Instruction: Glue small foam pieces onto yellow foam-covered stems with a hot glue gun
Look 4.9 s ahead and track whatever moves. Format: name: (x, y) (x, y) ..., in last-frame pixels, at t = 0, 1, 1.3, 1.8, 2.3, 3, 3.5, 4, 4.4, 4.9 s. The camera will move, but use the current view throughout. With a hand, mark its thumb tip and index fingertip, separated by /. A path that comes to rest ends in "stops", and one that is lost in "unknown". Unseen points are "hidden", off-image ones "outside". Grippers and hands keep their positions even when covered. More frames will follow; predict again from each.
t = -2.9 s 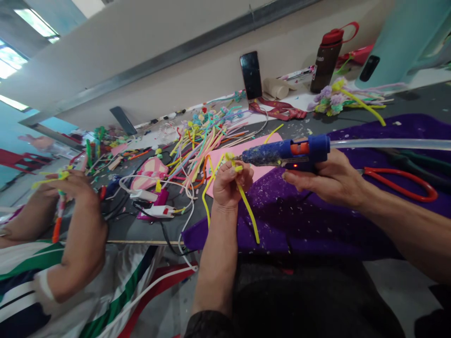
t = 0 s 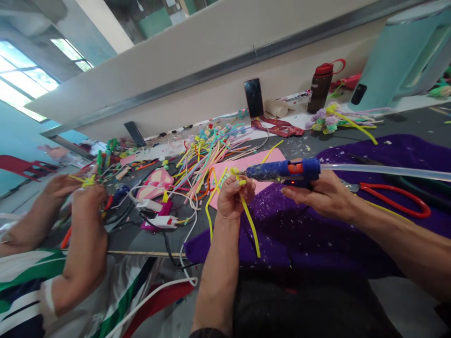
blue hot glue gun: (289, 171) (285, 163) (290, 160) (290, 160) (290, 160) (289, 152) (285, 154) (280, 157) (278, 159) (282, 156)
yellow foam-covered stem: (248, 215) (247, 212) (247, 216) (245, 218) (244, 220) (260, 214) (267, 217) (259, 222) stops
left hand: (243, 182)/(241, 194) (241, 182)/(240, 188) (241, 184)/(241, 187) (241, 185)/(242, 190) (240, 186)/(241, 189) (261, 179)/(259, 186) (264, 181)/(264, 195) (237, 170)/(239, 166) (244, 171)/(243, 171) (234, 168)/(236, 170)
right hand: (285, 192)/(283, 193) (283, 183)/(288, 188) (288, 178)/(284, 188) (285, 179)/(296, 195) (286, 178)/(293, 193) (291, 163)/(287, 177) (291, 159)/(276, 171) (288, 161)/(278, 175) (284, 164)/(276, 175) (286, 160)/(278, 169)

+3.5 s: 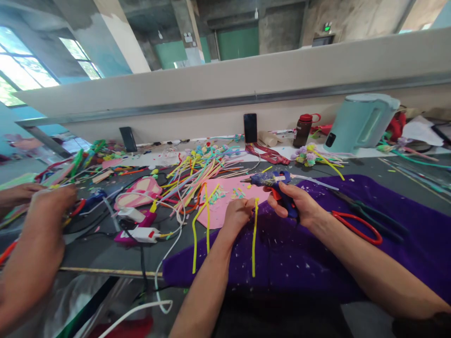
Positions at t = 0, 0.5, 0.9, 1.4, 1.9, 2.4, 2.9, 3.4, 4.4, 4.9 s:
blue hot glue gun: (275, 179) (270, 181) (269, 183) (272, 180) (273, 179) (270, 182) (264, 190) (267, 183) (269, 183) (278, 176)
left hand: (254, 201)/(253, 215) (234, 188)/(235, 184) (239, 189)/(239, 190) (231, 186)/(232, 188) (232, 185)/(236, 198) (249, 190)/(253, 193) (252, 192)/(253, 196) (245, 188)/(248, 201) (219, 184)/(229, 176) (249, 192)/(247, 201)
right hand: (279, 184)/(267, 193) (277, 185)/(268, 196) (274, 187)/(266, 196) (276, 184)/(269, 192) (278, 182)/(268, 189) (267, 196)/(264, 202) (260, 205)/(262, 210) (268, 193)/(262, 196) (269, 191)/(264, 199) (276, 185)/(270, 187)

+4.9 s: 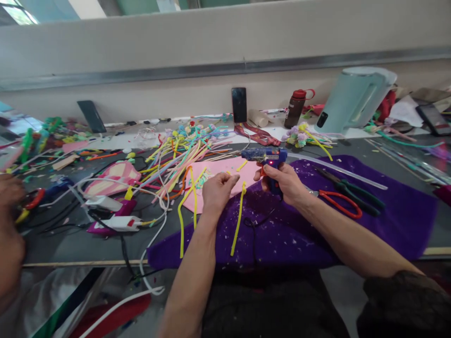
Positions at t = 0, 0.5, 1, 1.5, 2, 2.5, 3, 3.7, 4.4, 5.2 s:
blue hot glue gun: (268, 157) (267, 158) (276, 158) (279, 161) (276, 167) (276, 170) stops
yellow foam-covered stem: (239, 219) (236, 217) (239, 203) (241, 200) (233, 202) (232, 202) (222, 213) stops
left hand: (237, 175)/(235, 184) (242, 187)/(240, 189) (239, 181)/(236, 176) (235, 176)/(236, 173) (233, 174)/(238, 176) (232, 174)/(236, 178) (234, 175)/(233, 181) stops
right hand: (266, 167)/(259, 169) (266, 168)/(260, 172) (273, 168)/(268, 172) (277, 172)/(271, 178) (272, 181)/(269, 188) (271, 184)/(272, 192) (271, 187)/(269, 192) (270, 190)/(275, 201) (270, 187)/(272, 195) (270, 186)/(273, 196)

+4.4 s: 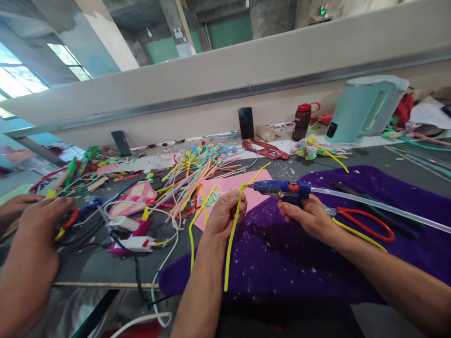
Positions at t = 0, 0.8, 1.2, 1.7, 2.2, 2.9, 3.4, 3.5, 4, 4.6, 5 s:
blue hot glue gun: (285, 190) (285, 189) (285, 190) (283, 190) (283, 181) (264, 183) (266, 183) (266, 183) (267, 181) (287, 187) (289, 188)
yellow foam-covered stem: (231, 238) (231, 237) (231, 236) (228, 234) (240, 232) (272, 222) (272, 222) (271, 223) (275, 225) (257, 226) (251, 230)
left hand: (242, 196)/(244, 201) (242, 196)/(244, 201) (242, 195)/(243, 200) (237, 191)/(238, 195) (245, 191)/(248, 194) (265, 200)/(260, 204) (265, 201)/(261, 203) (264, 200)/(259, 202) (261, 198)/(260, 202) (256, 201)/(259, 197) (248, 196)/(251, 200)
right hand: (281, 206)/(284, 214) (280, 205)/(285, 216) (281, 206)/(285, 216) (280, 207)/(284, 216) (282, 194)/(281, 175) (273, 194)/(271, 173) (273, 194)/(273, 174) (272, 195)/(272, 174) (274, 193)/(275, 172) (278, 206)/(276, 203) (284, 206)/(279, 204)

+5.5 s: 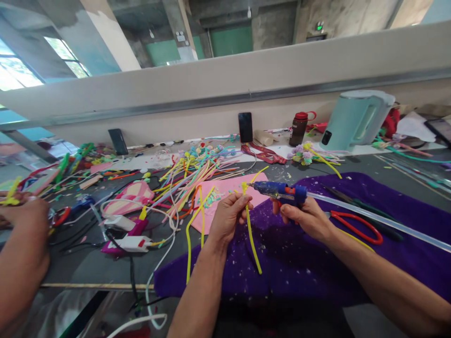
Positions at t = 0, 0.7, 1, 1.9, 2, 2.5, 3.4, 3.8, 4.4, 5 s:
right hand: (280, 208)/(276, 210) (279, 208)/(276, 208) (279, 207)/(284, 214) (278, 207)/(286, 215) (279, 206)/(286, 214) (279, 208)/(283, 214) (278, 208)/(284, 214) (279, 206)/(282, 212) (281, 206)/(289, 217) (280, 207)/(289, 217)

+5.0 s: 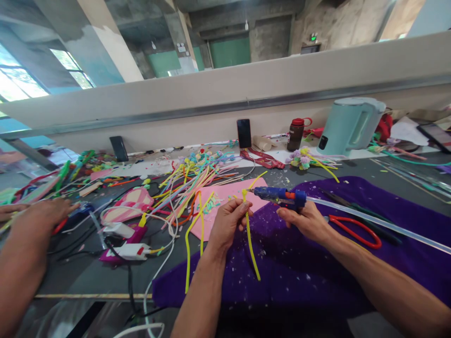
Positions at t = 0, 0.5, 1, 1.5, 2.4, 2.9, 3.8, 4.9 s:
blue hot glue gun: (284, 196) (283, 197) (283, 197) (281, 197) (284, 197) (280, 201) (281, 198) (269, 202)
yellow foam-covered stem: (249, 235) (248, 236) (249, 235) (248, 236) (248, 235) (248, 235) (248, 236) (224, 233)
left hand: (250, 205)/(251, 209) (250, 205)/(251, 210) (250, 205)/(251, 212) (251, 205)/(251, 212) (249, 205)/(251, 211) (249, 204)/(251, 207) (251, 205)/(252, 209) (219, 195)/(224, 196)
right hand: (278, 212)/(288, 222) (278, 213)/(287, 222) (278, 212)/(287, 222) (276, 214)/(282, 217) (278, 213)/(286, 220) (276, 216)/(287, 223) (277, 214)/(282, 219) (273, 202)/(283, 210)

